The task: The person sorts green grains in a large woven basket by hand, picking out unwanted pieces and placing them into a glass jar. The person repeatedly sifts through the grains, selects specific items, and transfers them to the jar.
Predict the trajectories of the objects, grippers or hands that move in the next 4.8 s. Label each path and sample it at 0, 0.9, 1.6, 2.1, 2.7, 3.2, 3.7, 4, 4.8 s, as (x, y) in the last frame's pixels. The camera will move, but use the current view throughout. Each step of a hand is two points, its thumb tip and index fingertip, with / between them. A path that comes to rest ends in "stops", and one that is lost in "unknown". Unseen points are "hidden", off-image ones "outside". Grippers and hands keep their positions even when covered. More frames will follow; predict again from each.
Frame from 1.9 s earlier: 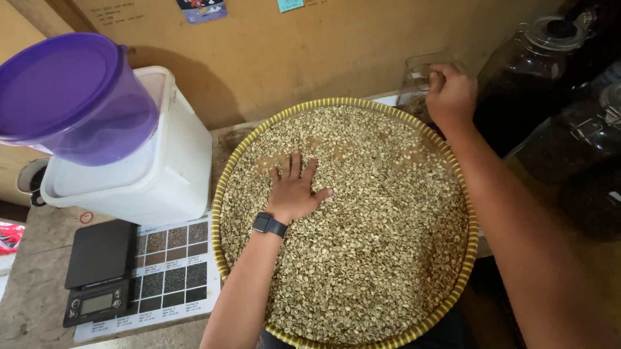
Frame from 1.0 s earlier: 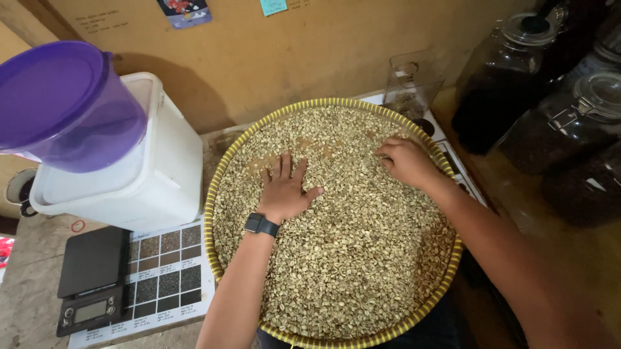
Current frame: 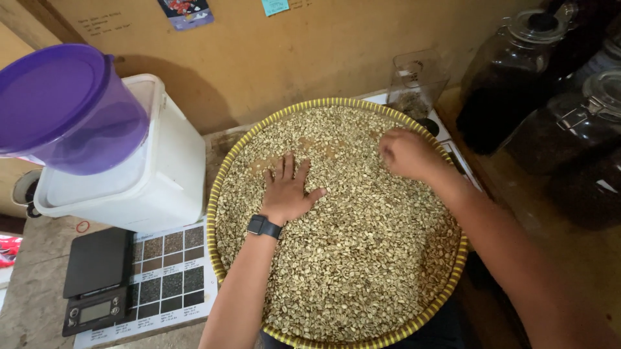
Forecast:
left hand: (326, 188)/(306, 161) (324, 188)/(305, 162) (323, 189)/(306, 162) (318, 188)/(306, 161) (317, 187)/(306, 160) (327, 198)/(316, 165) (353, 209)/(352, 193) (342, 197)/(344, 189) (311, 175)/(316, 171)
right hand: (387, 158)/(390, 159) (349, 162)/(348, 143) (340, 256)/(334, 216) (335, 212)/(322, 192) (349, 194)/(332, 185) (356, 182)/(344, 180) (357, 173)/(353, 171) (364, 175)/(356, 173) (375, 173)/(350, 165)

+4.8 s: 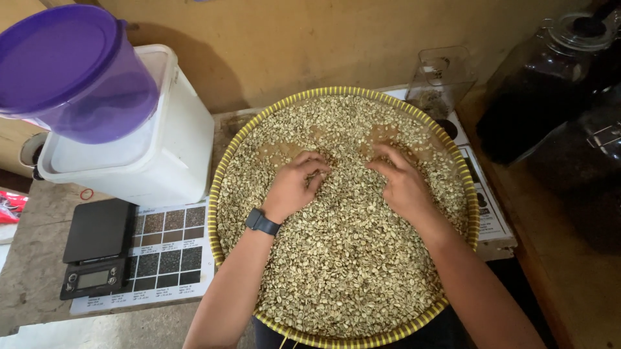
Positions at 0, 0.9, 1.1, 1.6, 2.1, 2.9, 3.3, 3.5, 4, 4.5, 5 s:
left hand: (324, 175)/(330, 171) (327, 180)/(328, 175) (325, 180)/(327, 175) (324, 180)/(328, 173) (326, 182)/(328, 176) stops
right hand: (392, 180)/(366, 169) (363, 169)/(367, 167) (359, 163)/(354, 162) (357, 167)/(353, 159) (382, 139)/(379, 137) (399, 160)/(390, 151) (382, 155)/(383, 154) (385, 157)/(388, 154) (443, 95)/(436, 81) (371, 157)/(368, 155) (385, 146)/(379, 143)

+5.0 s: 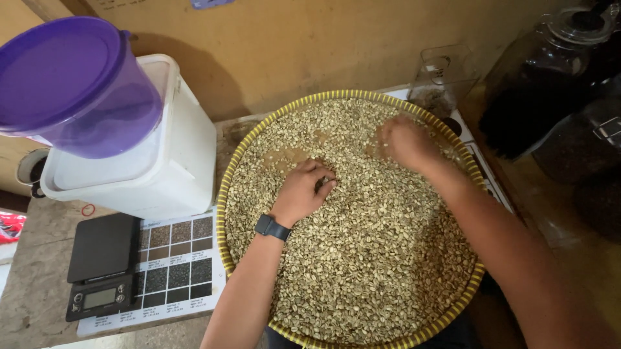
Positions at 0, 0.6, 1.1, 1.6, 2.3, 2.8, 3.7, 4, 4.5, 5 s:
left hand: (332, 183)/(334, 178) (334, 181)/(336, 176) (328, 174)/(333, 170) (323, 172)/(328, 168) (328, 175)/(330, 169) (325, 170)/(325, 172) (340, 177)/(340, 175) (344, 182)/(345, 179) (340, 172)/(340, 174) (337, 169)/(338, 169)
right hand: (387, 141)/(381, 139) (406, 119)/(404, 119) (351, 219)/(354, 176) (320, 272)/(314, 223) (359, 202)/(345, 175) (370, 192)/(354, 173) (362, 178)/(361, 176) (362, 177)/(359, 177) (356, 182)/(353, 179) (358, 184)/(360, 180)

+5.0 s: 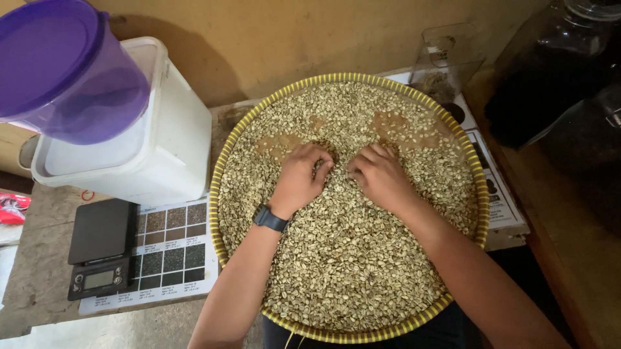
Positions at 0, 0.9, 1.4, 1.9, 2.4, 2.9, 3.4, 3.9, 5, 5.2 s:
left hand: (330, 163)/(331, 163) (332, 167)/(332, 165) (332, 166)/(332, 165) (338, 167)/(341, 166) (349, 174)/(346, 169) (347, 167)/(342, 160) (343, 162)/(339, 156) (335, 158)/(334, 154) (374, 193)/(353, 147) (388, 202)/(369, 152)
right hand: (353, 178)/(354, 173) (351, 182)/(351, 180) (348, 186)/(348, 186) (353, 172)/(351, 166) (355, 172)/(354, 165) (375, 153)/(376, 147) (474, 27)/(471, 32) (470, 33)/(473, 26) (377, 171)/(373, 159) (383, 164)/(383, 152)

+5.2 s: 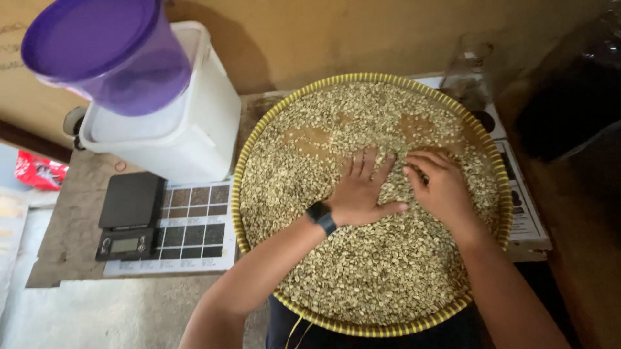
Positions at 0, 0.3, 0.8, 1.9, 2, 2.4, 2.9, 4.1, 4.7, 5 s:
pile of green coffee beans: (372, 206) (369, 204) (371, 209) (359, 208) (358, 207) (359, 209) stops
left hand: (407, 207)/(393, 156) (420, 190)/(403, 148) (360, 134)/(364, 132) (399, 196)/(371, 146) (392, 189)/(369, 140) (344, 174)/(345, 142) (327, 163)/(316, 135) (335, 182)/(348, 165) (339, 175)/(343, 168) (328, 164)/(331, 157)
right hand: (406, 169)/(406, 158) (409, 165)/(411, 160) (414, 167)/(413, 165) (406, 164)/(421, 146) (404, 167)/(420, 147) (376, 188)/(398, 152) (351, 246)/(340, 199) (372, 201)/(364, 196) (372, 197)/(371, 193) (370, 192)/(369, 193)

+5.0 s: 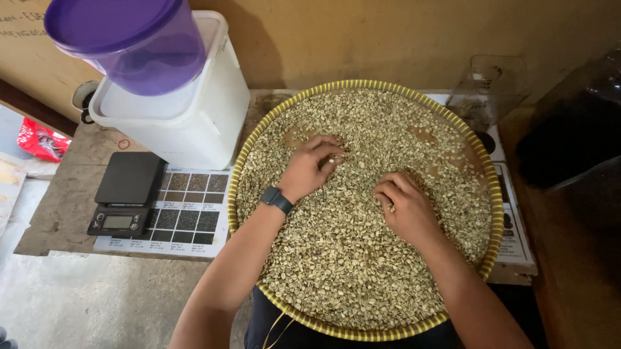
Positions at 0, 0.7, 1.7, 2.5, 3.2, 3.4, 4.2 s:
left hand: (339, 160)/(343, 153) (331, 151)/(340, 136) (326, 156)/(337, 146) (337, 139)/(338, 134) (367, 173)/(366, 174) (379, 185)/(380, 185) (298, 182)/(281, 151)
right hand: (377, 192)/(376, 193) (379, 189)/(374, 179) (390, 184)/(389, 191) (385, 188)/(390, 199) (387, 184)/(382, 183) (385, 187)/(382, 191) (390, 191)/(388, 188)

